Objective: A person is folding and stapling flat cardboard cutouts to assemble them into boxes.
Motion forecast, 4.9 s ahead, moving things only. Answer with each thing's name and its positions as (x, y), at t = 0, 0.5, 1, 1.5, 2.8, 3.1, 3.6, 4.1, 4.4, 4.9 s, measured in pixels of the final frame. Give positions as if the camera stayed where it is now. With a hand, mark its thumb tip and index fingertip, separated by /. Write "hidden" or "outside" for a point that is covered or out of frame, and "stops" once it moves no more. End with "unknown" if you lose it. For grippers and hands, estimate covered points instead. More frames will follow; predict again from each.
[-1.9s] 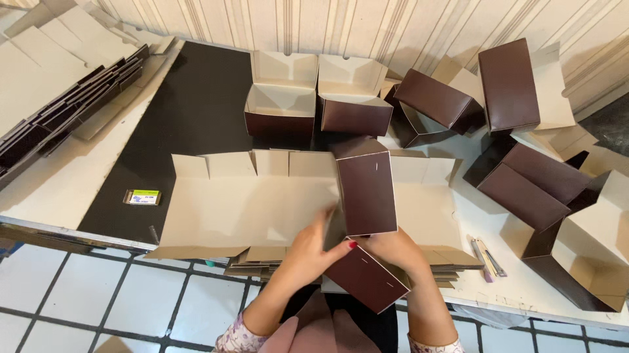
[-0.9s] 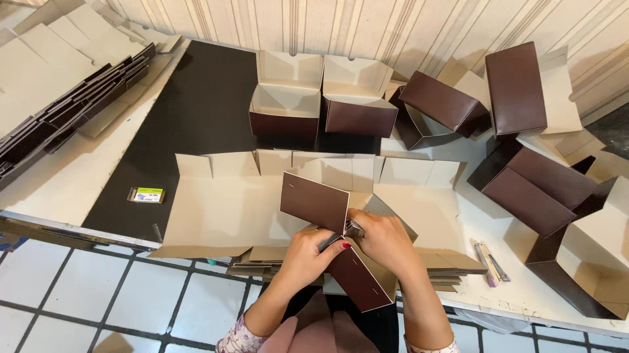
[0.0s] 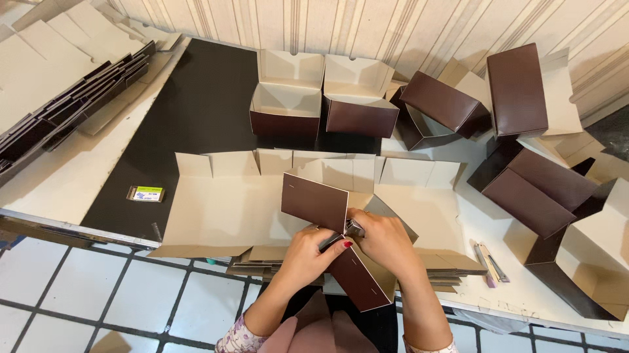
brown cardboard box with lid: (346, 233) (351, 230) (366, 215) (376, 221) (366, 218) stops
small metal and green stapler: (353, 227) (351, 225) (353, 226) (356, 225) (378, 223) stops
left hand: (348, 246)/(333, 254) (349, 239)/(338, 246) (342, 226)/(332, 222) (348, 218)/(352, 212) (329, 204)/(344, 209) (327, 204)/(343, 209) (327, 206)/(342, 210) (331, 206)/(343, 211) stops
right hand: (359, 241)/(348, 220) (362, 236)/(347, 216) (370, 226)/(354, 209) (371, 214)/(366, 217) (382, 208)/(387, 219) (392, 212)/(386, 216) (385, 211)/(385, 216) (388, 214)/(384, 215) stops

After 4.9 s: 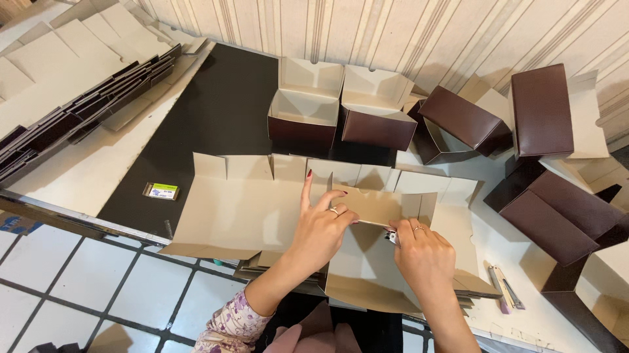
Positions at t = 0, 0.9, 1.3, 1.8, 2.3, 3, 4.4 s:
brown cardboard box with lid: (377, 235) (377, 235) (378, 239) (380, 244) (393, 234) (315, 142) (391, 94)
small metal and green stapler: (391, 236) (391, 236) (391, 238) (386, 240) (408, 238) (467, 290) (428, 268)
left hand: (345, 217)/(356, 223) (347, 216)/(356, 224) (364, 223)/(362, 224) (369, 227)/(367, 231) (356, 255)/(336, 209) (268, 179)/(260, 149) (352, 106)/(342, 100)
right hand: (402, 230)/(398, 230) (410, 233)/(399, 232) (409, 232)/(400, 235) (394, 231)/(393, 237) (417, 226)/(413, 230) (461, 263)/(459, 263) (436, 275)/(429, 261)

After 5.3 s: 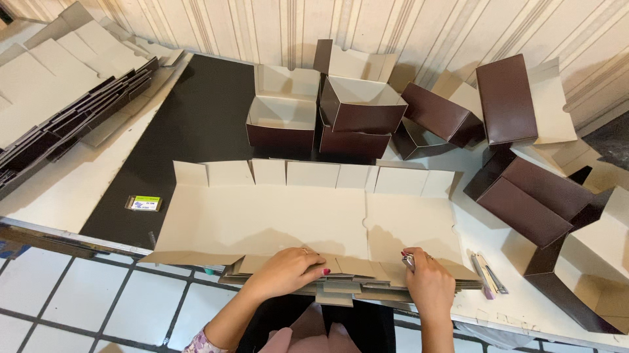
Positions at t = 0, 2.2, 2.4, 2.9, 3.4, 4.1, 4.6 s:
brown cardboard box cutout with label: (263, 217) (330, 214) (358, 220) (367, 223) (365, 220) (354, 206) (383, 243)
small metal and green stapler: (409, 261) (479, 266) (504, 279) (388, 285) (384, 288) (417, 298) (443, 278)
left hand: (328, 275)/(320, 274) (224, 323)/(218, 317) (238, 273)/(217, 248) (265, 250)/(270, 250) (252, 258)/(273, 245) (256, 225)/(253, 232) (318, 275)/(311, 278)
right hand: (418, 273)/(411, 259) (468, 259)/(468, 254) (494, 274)/(495, 258) (397, 298)/(384, 270) (400, 304)/(380, 278) (419, 278)/(409, 275) (428, 256)/(449, 250)

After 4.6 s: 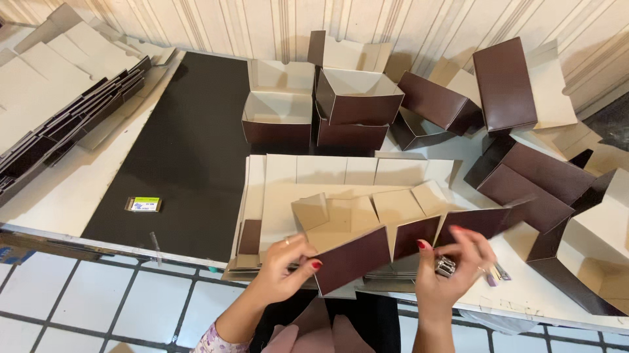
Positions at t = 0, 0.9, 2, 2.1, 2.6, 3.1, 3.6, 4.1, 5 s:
brown cardboard box cutout with label: (383, 233) (403, 182) (377, 198) (375, 198) (373, 197) (369, 191) (373, 188) (368, 186) (361, 204)
small metal and green stapler: (444, 266) (406, 273) (405, 266) (401, 254) (382, 246) (401, 250) (384, 241) (425, 254) (447, 256)
left hand: (318, 267)/(312, 270) (336, 251)/(341, 252) (364, 257)/(362, 247) (367, 255)/(363, 254) (370, 261)/(363, 266) (351, 263)/(350, 264) (361, 265)/(360, 268) (349, 257)/(344, 258) (313, 226)/(310, 222)
right hand: (428, 244)/(449, 237) (383, 263)/(385, 256) (385, 257)/(376, 250) (383, 249)/(380, 247) (375, 236)/(383, 248) (382, 243)/(379, 251) (365, 237)/(386, 262) (412, 247)/(393, 242) (415, 245)/(414, 240)

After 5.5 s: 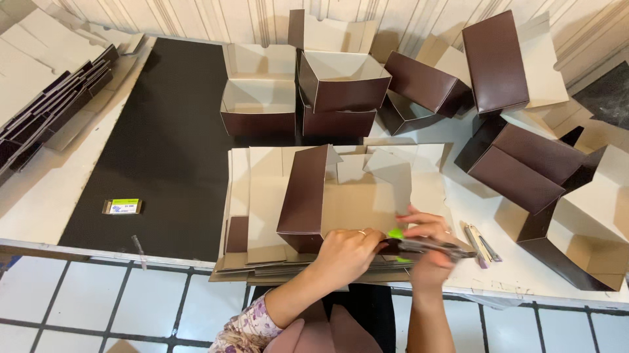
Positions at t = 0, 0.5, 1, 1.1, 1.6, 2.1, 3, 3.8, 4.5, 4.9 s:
brown cardboard box cutout with label: (349, 201) (350, 199) (372, 221) (382, 235) (381, 215) (380, 209) (364, 197) (373, 215) (369, 201) (370, 200)
small metal and green stapler: (430, 247) (399, 230) (461, 198) (456, 210) (431, 278) (428, 255) (463, 250) (439, 294) (463, 232) (446, 197)
left hand: (384, 247)/(378, 246) (374, 247)/(376, 249) (354, 274)/(349, 269) (338, 278)/(333, 273) (312, 214)/(314, 202) (356, 256)/(350, 258) (345, 241)/(333, 240) (364, 240)/(352, 221) (394, 236)/(394, 226) (396, 236)/(400, 224)
right hand: (441, 268)/(407, 238) (387, 217)/(395, 239) (456, 197)/(448, 176) (459, 195)/(441, 189) (428, 269)/(432, 272) (409, 256)/(405, 231) (427, 237)/(413, 230) (433, 273)/(435, 280) (455, 229)/(444, 203) (434, 183)/(432, 207)

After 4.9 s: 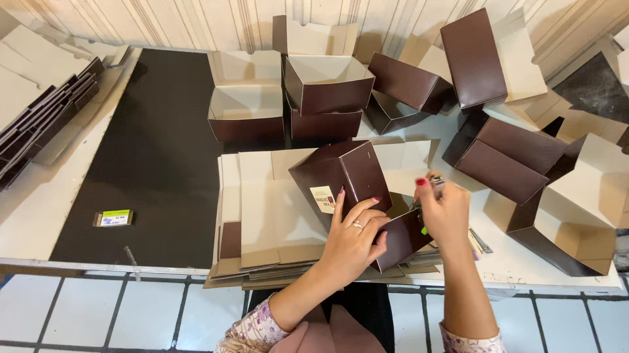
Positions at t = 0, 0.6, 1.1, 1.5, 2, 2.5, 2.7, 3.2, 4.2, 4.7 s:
brown cardboard box cutout with label: (359, 201) (357, 201) (355, 200) (350, 201) (368, 203) (378, 208) (378, 205) (336, 214) (243, 74) (232, 76)
small metal and green stapler: (431, 194) (424, 197) (403, 196) (399, 195) (411, 174) (410, 203) hidden hidden hidden (335, 227)
left hand: (385, 235)/(388, 223) (385, 234)/(386, 223) (382, 238)/(383, 229) (385, 240)/(383, 232) (377, 239)/(350, 198) (350, 294)/(344, 207) (350, 267)/(354, 215) (300, 251)/(300, 201) (192, 57)/(192, 66) (289, 241)/(295, 222)
right hand: (419, 181)/(419, 205) (416, 180)/(403, 208) (390, 186)/(390, 214) (379, 190)/(397, 217) (406, 184)/(397, 177) (389, 223)/(377, 194) (368, 235)/(369, 217) (375, 201)/(370, 208) (340, 254)/(345, 241) (340, 236)/(331, 230)

